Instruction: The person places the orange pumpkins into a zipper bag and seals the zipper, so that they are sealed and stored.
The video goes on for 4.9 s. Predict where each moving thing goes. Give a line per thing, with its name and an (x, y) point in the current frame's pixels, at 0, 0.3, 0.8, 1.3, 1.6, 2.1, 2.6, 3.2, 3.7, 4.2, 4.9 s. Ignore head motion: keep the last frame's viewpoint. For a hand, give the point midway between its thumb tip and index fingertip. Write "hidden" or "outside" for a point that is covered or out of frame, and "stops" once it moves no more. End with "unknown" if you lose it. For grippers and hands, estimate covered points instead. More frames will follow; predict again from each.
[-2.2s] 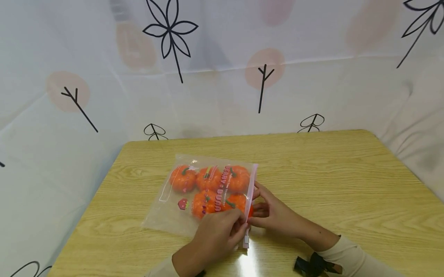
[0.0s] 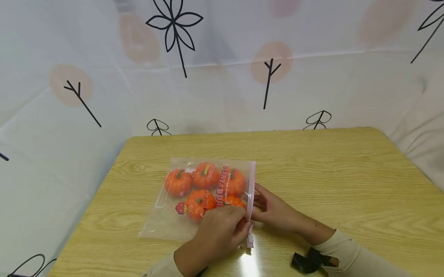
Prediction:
clear zipper bag with pink seal: (202, 200) (202, 200) (202, 200) (204, 198) (203, 193) (204, 189) stops
small orange pumpkin: (232, 206) (230, 206) (225, 206) (223, 204) (223, 200) (224, 194) stops
left hand: (255, 224) (255, 224) (255, 226) (254, 223) (253, 219) (253, 218) (251, 217) (252, 215) (253, 217) (254, 218) (257, 220)
right hand: (250, 196) (250, 199) (247, 211) (254, 205) (258, 199) (262, 200) (260, 216) (256, 213) (256, 217) (256, 216) (261, 210)

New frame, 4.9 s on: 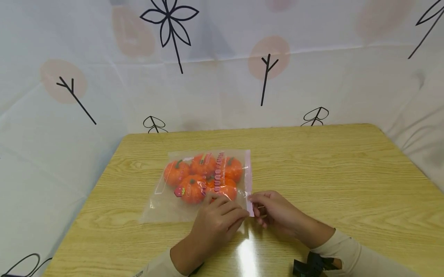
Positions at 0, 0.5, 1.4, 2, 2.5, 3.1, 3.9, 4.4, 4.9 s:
clear zipper bag with pink seal: (202, 186) (204, 187) (210, 188) (216, 188) (219, 189) (222, 190) (226, 192) stops
small orange pumpkin: (223, 189) (226, 190) (231, 193) (236, 194) (238, 196) (241, 197) (245, 199) stops
left hand: (253, 216) (256, 220) (260, 225) (263, 229) (263, 232) (264, 235) (265, 240) stops
right hand: (258, 205) (260, 201) (264, 195) (271, 184) (273, 180) (277, 175) (284, 170) stops

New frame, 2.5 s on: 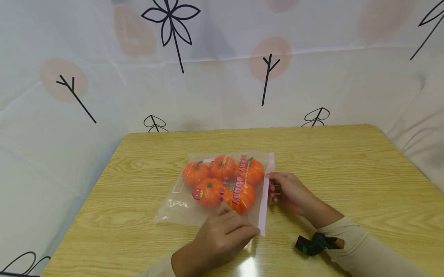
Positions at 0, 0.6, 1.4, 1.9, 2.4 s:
clear zipper bag with pink seal: (221, 190) (223, 191) (227, 193) stops
small orange pumpkin: (240, 197) (243, 198) (246, 200) stops
left hand: (265, 233) (266, 237) (267, 241) stops
right hand: (274, 180) (279, 176) (285, 171) stops

